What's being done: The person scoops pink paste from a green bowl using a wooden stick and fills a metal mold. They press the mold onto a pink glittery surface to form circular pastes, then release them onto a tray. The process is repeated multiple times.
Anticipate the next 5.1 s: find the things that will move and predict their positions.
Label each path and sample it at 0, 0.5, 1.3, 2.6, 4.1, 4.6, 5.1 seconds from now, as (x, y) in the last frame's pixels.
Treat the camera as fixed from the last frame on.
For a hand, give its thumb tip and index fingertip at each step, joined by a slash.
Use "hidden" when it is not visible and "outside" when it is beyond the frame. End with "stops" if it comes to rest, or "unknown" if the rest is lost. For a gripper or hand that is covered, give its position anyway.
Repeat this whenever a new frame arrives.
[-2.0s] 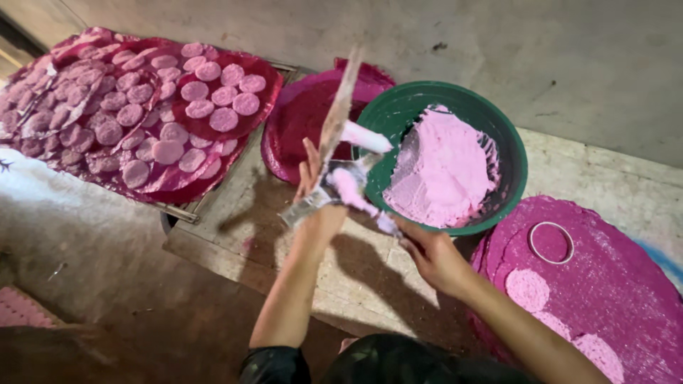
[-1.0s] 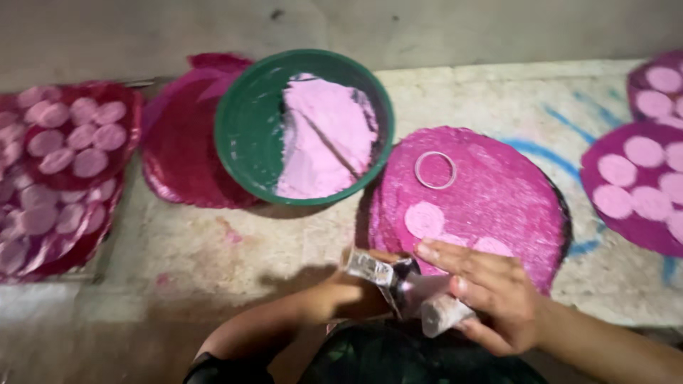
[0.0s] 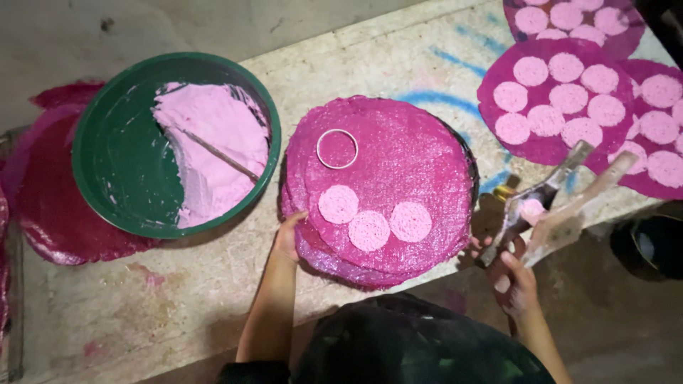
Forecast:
metal lever press with brass nozzle: (536, 211) (565, 168) (559, 155) (353, 172) (364, 152) (468, 152) (507, 154)
white ring mold: (337, 148) (337, 148) (346, 181) (350, 190) (350, 190) (356, 188) (383, 158)
round tray stacked with glittery pink sheets: (379, 190) (397, 172) (386, 169) stops
left hand: (306, 211)/(317, 204) (361, 237)/(362, 219) (352, 205)/(352, 198) (266, 153)/(280, 142) (286, 115)/(317, 101) (364, 215)/(349, 161) (390, 184)/(376, 131)
right hand: (504, 256)/(502, 232) (535, 209)/(543, 193) (535, 210)/(533, 170) (385, 167)/(417, 207) (401, 164)/(396, 162) (500, 191)/(457, 174) (545, 200)/(491, 182)

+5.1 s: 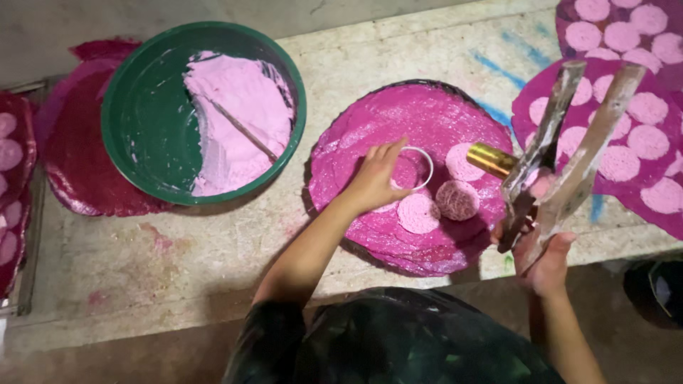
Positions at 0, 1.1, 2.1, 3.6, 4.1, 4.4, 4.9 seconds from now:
metal lever press with brass nozzle: (544, 183) (418, 158) (437, 145) (538, 156) (282, 370) outside (85, 230)
white ring mold: (410, 169) (417, 175) (417, 175) (360, 150) stops
left hand: (411, 195)/(404, 138) (346, 110)/(353, 122) (366, 98)/(373, 111) (387, 176)/(360, 112) outside/(286, 351) (184, 373)/(212, 338) (114, 262)/(145, 245)
right hand: (580, 241)/(520, 209) (449, 156)/(463, 188) (467, 146)/(479, 175) (540, 216)/(508, 212) (326, 383)/(308, 306) outside/(239, 371) (121, 136)/(71, 114)

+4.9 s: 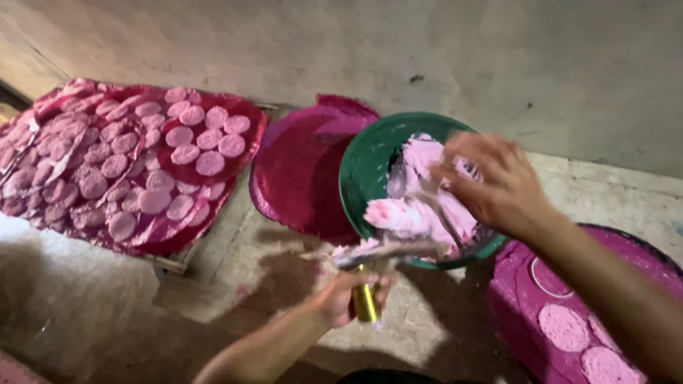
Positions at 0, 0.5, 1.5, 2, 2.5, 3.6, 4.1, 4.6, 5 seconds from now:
metal lever press with brass nozzle: (379, 247) (332, 176) (335, 170) (396, 224) (412, 247) (402, 250) (394, 252) (351, 213) (359, 210)
wooden stick spatula: (443, 219) (455, 188) (470, 214) (510, 221) (510, 269) (514, 266) (497, 274) (409, 276) (410, 262)
left hand: (371, 280)/(389, 277) (348, 202)/(342, 192) (346, 178)/(338, 167) (409, 243)/(408, 229) (418, 264)/(421, 241) (404, 252)/(419, 243) (395, 249)/(399, 225) (361, 227)/(337, 191) (372, 224)/(350, 193)
right hand: (464, 197)/(456, 174) (446, 184)/(447, 181) (482, 223)/(468, 212) (465, 244)/(442, 230) (455, 276)/(451, 262) (465, 277)/(445, 259) (452, 285)/(445, 265) (420, 293)/(408, 263) (422, 280)/(411, 255)

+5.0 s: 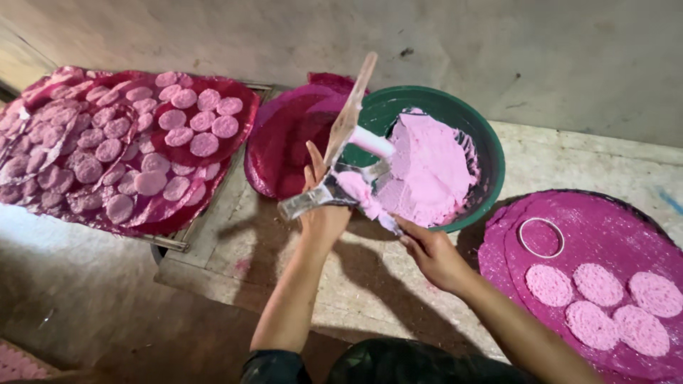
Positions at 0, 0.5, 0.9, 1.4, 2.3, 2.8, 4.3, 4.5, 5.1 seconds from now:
metal lever press with brass nozzle: (341, 173) (406, 195) (512, 283) (651, 305) outside outside (580, 255) (575, 263) (577, 254)
wooden stick spatula: (397, 228) (409, 197) (419, 173) stops
white ring mold: (541, 237) (541, 237) (541, 237) (541, 237) (541, 237) (556, 283) (570, 278) stops
round tray stacked with glittery pink sheets: (585, 288) (585, 288) (585, 288) (585, 288) (597, 285) (627, 280) stops
left hand: (355, 186)/(332, 156) (400, 232)/(411, 219) (487, 263)/(498, 267) (650, 330)/(640, 308) (520, 308)/(488, 269) (566, 321)/(566, 286) (497, 196)/(513, 199) (495, 202)/(512, 207) (502, 194)/(518, 201)
right hand: (404, 239)/(394, 216) (491, 171)/(489, 117) (613, 319)/(649, 287) outside/(670, 297) outside outside (623, 272)/(607, 280) (620, 281)/(610, 306) (617, 268)/(605, 277)

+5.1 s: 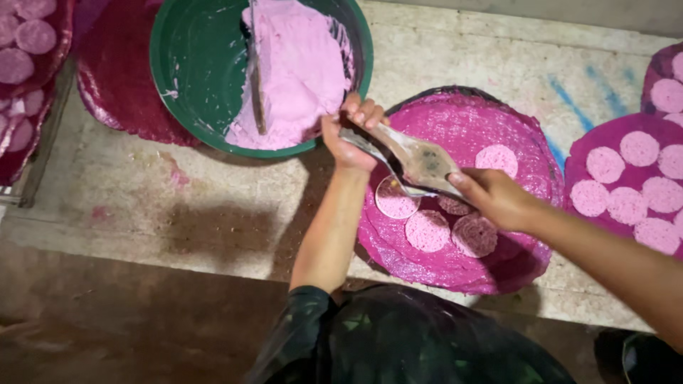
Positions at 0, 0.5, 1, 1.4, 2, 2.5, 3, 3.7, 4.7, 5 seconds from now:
metal lever press with brass nozzle: (416, 166) (520, 169) (585, 174) (476, 168) (433, 148) (430, 136) (440, 131) (487, 130) (508, 273) (490, 360)
white ring mold: (398, 196) (402, 195) (431, 151) (425, 161) (425, 161) (425, 161) (425, 161) (423, 161) (446, 116) (446, 116)
left hand: (333, 105)/(350, 112) (397, 221)/(399, 158) (424, 178)/(427, 118) (427, 102)/(445, 86) (365, 94)/(373, 105) (369, 75)/(373, 89) (380, 69)/(384, 84) (417, 174)/(416, 121) (508, 285)/(548, 253) (461, 370)/(491, 346)
right hand: (453, 178)/(454, 183) (570, 214)/(503, 198) (631, 227)/(548, 198) (523, 189)/(499, 223) (467, 151)/(478, 184) (461, 145)/(461, 154) (475, 136)/(477, 156) (552, 162)/(518, 177) (559, 334)/(585, 291) outside/(552, 340)

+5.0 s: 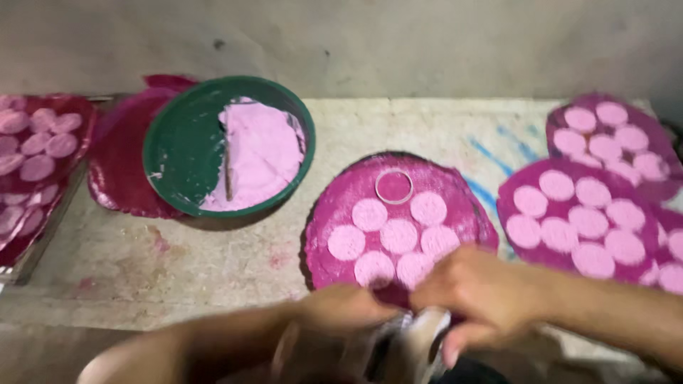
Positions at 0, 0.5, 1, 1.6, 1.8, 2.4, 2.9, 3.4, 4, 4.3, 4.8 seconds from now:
metal lever press with brass nozzle: (400, 341) (244, 298) (130, 172) (134, 164) (117, 159) (95, 178) (166, 210) (156, 209) (182, 219) (168, 225) (163, 228)
wooden stick spatula: (227, 171) (227, 171) (227, 165) (230, 140) (231, 148) (208, 161) (234, 193) (259, 185) (217, 169) (237, 198) (221, 207)
left hand: (382, 359)/(409, 337) (196, 315)/(220, 302) (151, 199)/(156, 191) (160, 179)/(158, 169) (142, 170)/(125, 159) (118, 170)/(100, 148) (172, 227)/(176, 207) (168, 220)/(168, 209) (194, 240)/(189, 215) (174, 242)/(183, 227) (169, 231)/(165, 199)
right hand: (443, 375)/(445, 315) (337, 241)/(329, 228) (212, 156)/(225, 150) (231, 140)/(237, 141) (233, 151)/(241, 153) (209, 159)/(212, 160) (194, 217)/(188, 206) (229, 208)/(231, 200) (182, 217)/(182, 217) (190, 228)/(194, 217) (177, 233)/(177, 225)

